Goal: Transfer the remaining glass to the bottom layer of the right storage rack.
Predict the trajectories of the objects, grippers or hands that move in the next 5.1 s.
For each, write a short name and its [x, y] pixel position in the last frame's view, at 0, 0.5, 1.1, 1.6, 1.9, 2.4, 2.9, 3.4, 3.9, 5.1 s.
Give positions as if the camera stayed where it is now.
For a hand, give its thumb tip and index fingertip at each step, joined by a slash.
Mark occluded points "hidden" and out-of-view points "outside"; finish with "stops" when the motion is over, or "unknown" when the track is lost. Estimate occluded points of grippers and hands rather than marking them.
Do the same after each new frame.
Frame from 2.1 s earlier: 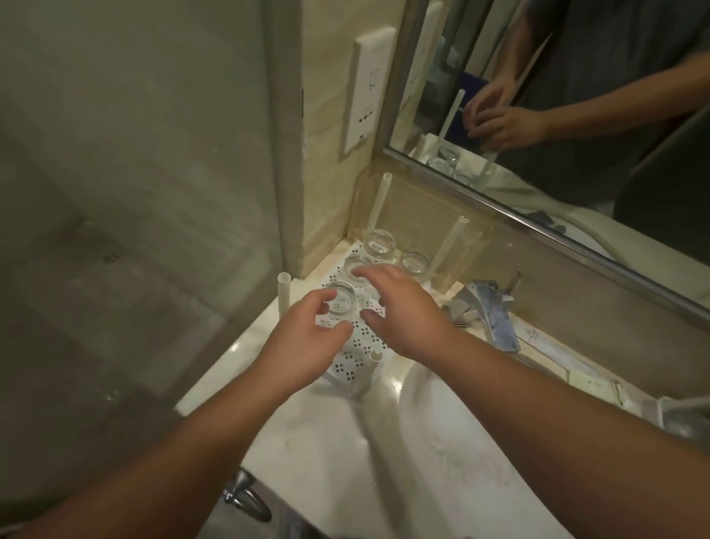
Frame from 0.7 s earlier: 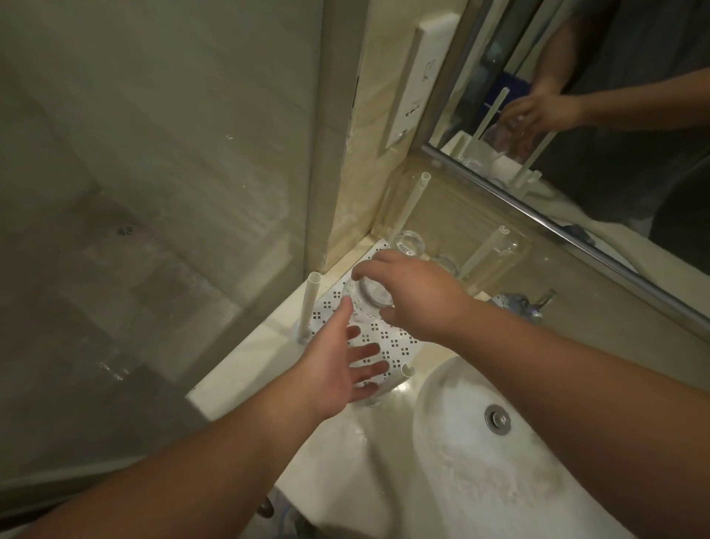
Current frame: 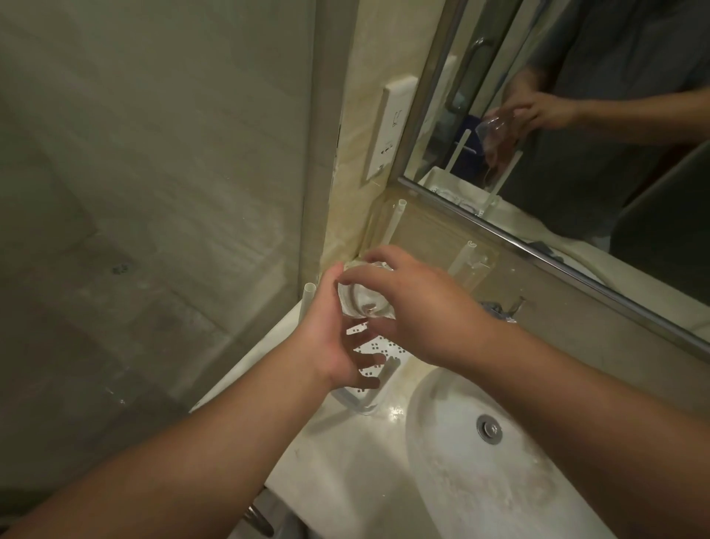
clear drinking glass: [363, 293] [369, 280] [422, 286] [477, 308] [542, 356] outside outside outside outside outside
left hand: [357, 264]/[386, 316] [365, 252]/[384, 277] [460, 286]/[434, 253] [529, 334]/[495, 264] [588, 387]/[577, 316] outside outside outside outside outside
right hand: [372, 320]/[340, 276] [369, 301]/[385, 230] [413, 324]/[481, 232] [451, 353]/[503, 271] [520, 393]/[572, 328] [703, 506]/outside outside outside outside outside

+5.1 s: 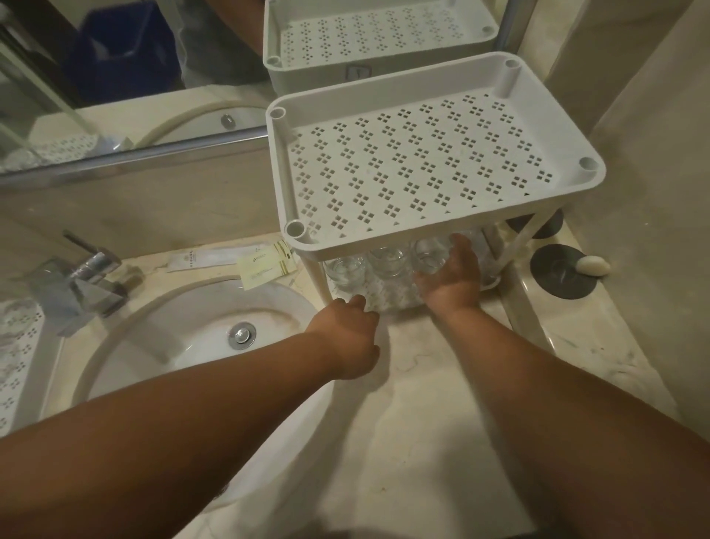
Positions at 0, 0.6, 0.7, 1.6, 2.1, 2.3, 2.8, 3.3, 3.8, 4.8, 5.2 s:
left hand: [377, 341]/[369, 320] [376, 345]/[367, 321] [377, 346]/[366, 322] [376, 345]/[365, 322] [324, 357]/[327, 327] [248, 373]/[272, 332] [27, 410]/[47, 362] outside outside outside outside
right hand: [412, 263]/[446, 236] [410, 264]/[456, 239] [409, 261]/[456, 238] [413, 264]/[454, 239] [388, 316]/[409, 278] [350, 358]/[343, 307] [109, 381]/[78, 341] outside outside outside outside

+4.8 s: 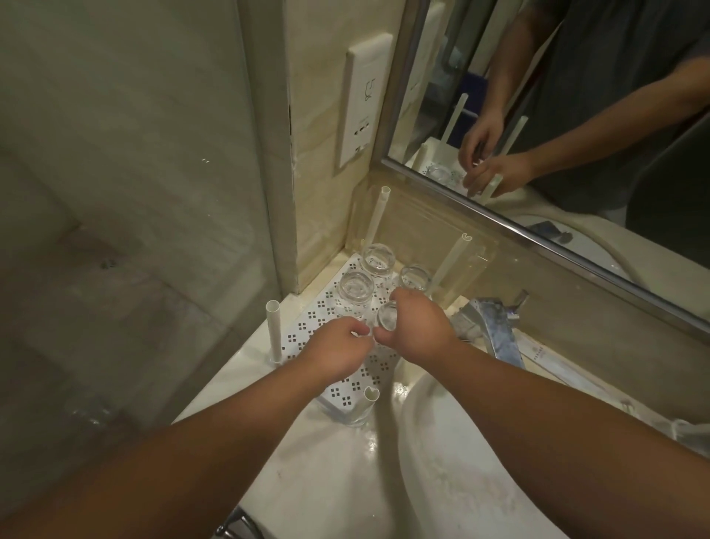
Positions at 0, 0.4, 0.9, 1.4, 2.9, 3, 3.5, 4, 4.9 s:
clear drinking glass: [389, 319] [394, 293] [375, 294] [392, 302] [600, 425] [631, 448] outside outside outside
left hand: [368, 338]/[371, 328] [367, 300]/[380, 338] [378, 249]/[413, 312] [391, 256]/[414, 296] [618, 480]/[608, 394] [646, 504]/[636, 409] outside outside outside
right hand: [373, 327]/[392, 301] [376, 304]/[398, 266] [377, 323]/[381, 271] [378, 339]/[393, 276] [605, 480]/[610, 420] [633, 500]/[643, 441] outside outside outside

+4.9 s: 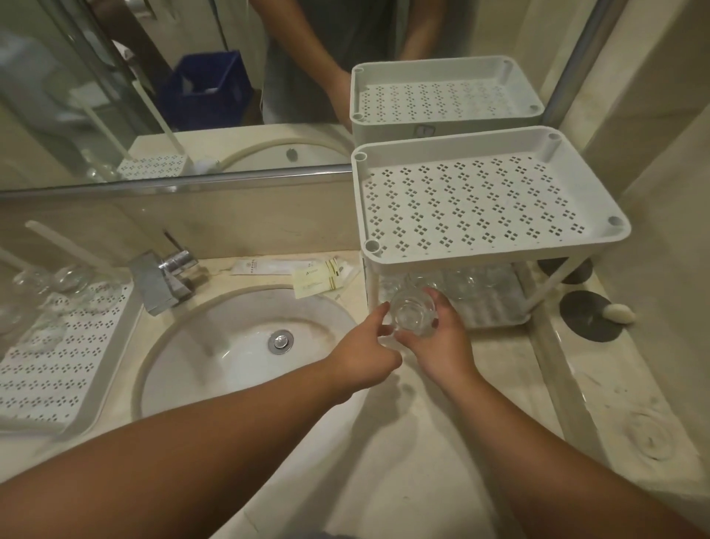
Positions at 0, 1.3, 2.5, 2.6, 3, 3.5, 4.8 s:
left hand: [393, 357]/[388, 299] [414, 339]/[387, 299] [230, 369]/[237, 334] [191, 368]/[196, 334] [35, 354]/[38, 315] outside [11, 328]/outside
right hand: [394, 330]/[423, 285] [396, 324]/[418, 275] [273, 356]/[264, 334] [233, 356]/[220, 334] [78, 355]/[55, 333] outside [43, 338]/[40, 325]

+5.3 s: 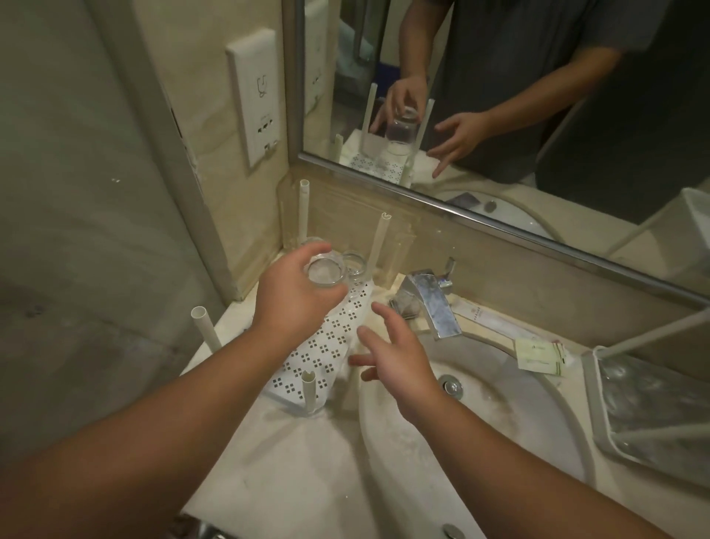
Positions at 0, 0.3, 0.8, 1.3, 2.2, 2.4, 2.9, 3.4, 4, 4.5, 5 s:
clear drinking glass: [325, 272] [364, 285] [373, 303] [409, 318] [623, 440] [675, 478] outside outside outside [706, 459] [701, 459]
left hand: [346, 283]/[331, 244] [385, 300]/[373, 246] [394, 332]/[385, 258] [404, 364]/[402, 273] [624, 495]/[616, 419] [661, 517]/[657, 447] outside outside outside outside outside
right hand: [360, 327]/[368, 301] [403, 289]/[359, 299] [419, 291]/[381, 308] [409, 309]/[420, 270] [612, 463]/[643, 405] [664, 496]/[698, 443] outside outside [708, 470]/outside [696, 467]/outside [694, 470]/outside

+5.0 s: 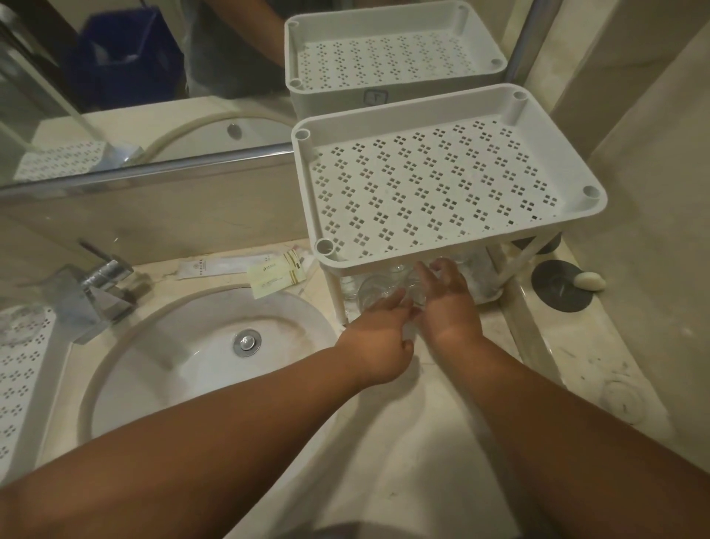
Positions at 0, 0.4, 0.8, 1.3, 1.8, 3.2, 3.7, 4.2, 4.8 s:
left hand: [406, 339]/[416, 301] [395, 335]/[406, 301] [335, 355]/[340, 322] [143, 394]/[147, 360] outside outside outside outside outside
right hand: [411, 306]/[416, 261] [403, 316]/[424, 259] [367, 338]/[380, 311] [198, 393]/[195, 363] outside outside outside outside outside

